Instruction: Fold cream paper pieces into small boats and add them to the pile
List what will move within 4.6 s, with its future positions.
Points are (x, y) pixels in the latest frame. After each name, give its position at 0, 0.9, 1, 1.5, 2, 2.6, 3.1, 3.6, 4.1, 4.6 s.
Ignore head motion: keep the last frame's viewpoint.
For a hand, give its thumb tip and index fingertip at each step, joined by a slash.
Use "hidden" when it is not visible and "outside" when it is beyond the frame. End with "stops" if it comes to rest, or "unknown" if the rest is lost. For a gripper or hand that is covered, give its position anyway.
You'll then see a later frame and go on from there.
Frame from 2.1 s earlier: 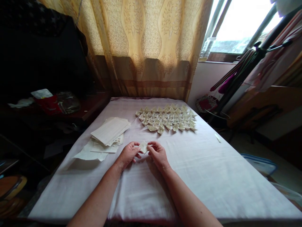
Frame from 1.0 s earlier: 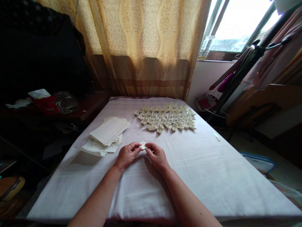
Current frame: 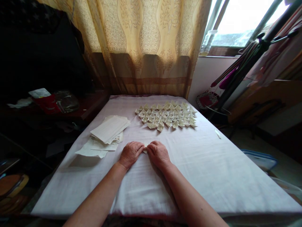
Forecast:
small folded cream paper boat: (145, 150) (146, 151) (146, 151) (147, 151) (147, 151) (146, 151) (147, 151) (149, 149) (150, 147) (153, 141)
left hand: (144, 148)/(144, 149) (144, 147)/(141, 151) (145, 147)/(141, 150) (144, 148)/(141, 151) (143, 148)/(141, 150) (143, 149)/(141, 150) (143, 147)/(146, 147) (146, 146)/(147, 146) (147, 145)/(148, 143) (150, 142)/(151, 141)
right hand: (147, 148)/(147, 150) (151, 147)/(152, 151) (151, 147)/(152, 151) (149, 146)/(153, 150) (150, 145)/(151, 148) (149, 147)/(150, 147) (153, 148)/(149, 148) (159, 143)/(154, 142) (156, 143)/(154, 139) (157, 142)/(153, 143)

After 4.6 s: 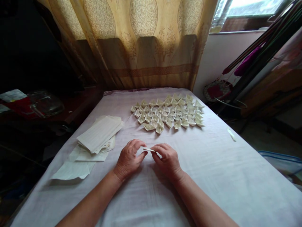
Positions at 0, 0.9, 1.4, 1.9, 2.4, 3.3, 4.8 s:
small folded cream paper boat: (149, 150) (146, 158) (147, 157) (146, 158) (147, 158) (146, 158) (140, 147)
left hand: (145, 151)/(146, 150) (141, 157)/(140, 160) (141, 157)/(140, 159) (142, 156)/(140, 159) (141, 157)/(139, 159) (139, 157)/(139, 158) (139, 149)/(144, 150)
right hand: (153, 151)/(149, 152) (151, 157)/(152, 161) (151, 157)/(151, 159) (153, 158)/(154, 162) (153, 159)/(153, 160) (153, 160)/(151, 159) (143, 150)/(139, 148)

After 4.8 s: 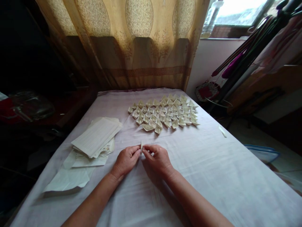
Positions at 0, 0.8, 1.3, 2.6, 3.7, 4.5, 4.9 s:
small folded cream paper boat: (142, 148) (139, 147) (140, 150) (140, 152) stops
left hand: (140, 150)/(146, 151) (134, 152)/(139, 144) (135, 152)/(140, 145) (139, 156)/(140, 156) (135, 155)/(137, 152) (136, 154)/(136, 155) (136, 155)/(135, 156)
right hand: (144, 150)/(141, 149) (142, 149)/(140, 149) (146, 151)/(140, 150) (144, 153)/(143, 156) stops

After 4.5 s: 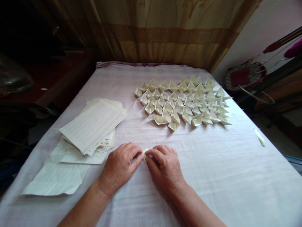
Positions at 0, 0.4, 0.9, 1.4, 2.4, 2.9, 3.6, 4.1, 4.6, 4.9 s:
small folded cream paper boat: (145, 154) (146, 155) (145, 155) (144, 156) (151, 168) (152, 166) (153, 169) (152, 175) (152, 171) (151, 170)
left hand: (142, 155)/(141, 156) (141, 155)/(141, 156) (139, 155)/(139, 155) (139, 156)/(140, 157) (154, 173)/(149, 170) (156, 178)/(151, 169) (156, 178)/(151, 173) (158, 182)/(151, 180) (156, 181)/(149, 175) (155, 179)/(148, 174)
right hand: (148, 156)/(146, 156) (150, 155)/(149, 157) (149, 155)/(149, 154) (148, 157)/(148, 155) (150, 167)/(149, 170) (156, 165)/(152, 167) (156, 168)/(153, 169) (155, 171)/(154, 175) (152, 174)/(154, 176) (155, 171)/(152, 169)

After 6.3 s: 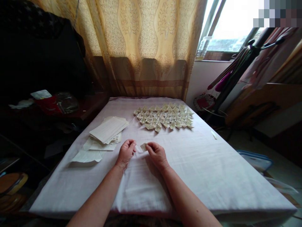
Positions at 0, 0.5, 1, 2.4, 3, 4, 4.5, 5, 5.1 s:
small folded cream paper boat: (143, 147) (143, 151) (142, 152) (144, 150) (143, 152) (142, 151) (141, 151) stops
left hand: (138, 142)/(136, 145) (144, 147)/(143, 149) (144, 149)/(142, 150) (142, 151)/(142, 152) (140, 151)/(140, 154) (136, 150)/(139, 150) (133, 150)/(139, 151) stops
right hand: (146, 146)/(145, 148) (145, 148)/(143, 150) (143, 149)/(143, 151) (149, 149)/(146, 148) (145, 150)/(146, 150) (147, 150)/(145, 150) (148, 149)/(146, 150) (148, 154)/(141, 147) (143, 158)/(138, 151)

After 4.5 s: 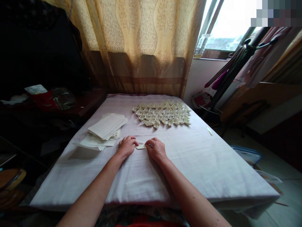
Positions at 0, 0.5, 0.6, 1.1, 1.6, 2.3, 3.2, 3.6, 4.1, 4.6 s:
left hand: (133, 146)/(138, 147) (133, 145)/(138, 147) (132, 145)/(138, 147) (127, 148)/(135, 147) (141, 158)/(142, 147) (139, 158)/(139, 148) (141, 149)/(140, 144) stops
right hand: (147, 145)/(145, 146) (147, 149)/(140, 143) (143, 153)/(137, 146) (146, 156)/(144, 145) (145, 156)/(145, 145) (140, 157)/(139, 146) (149, 148)/(148, 139) (147, 146)/(144, 143) (143, 146)/(142, 147) (143, 148)/(141, 150)

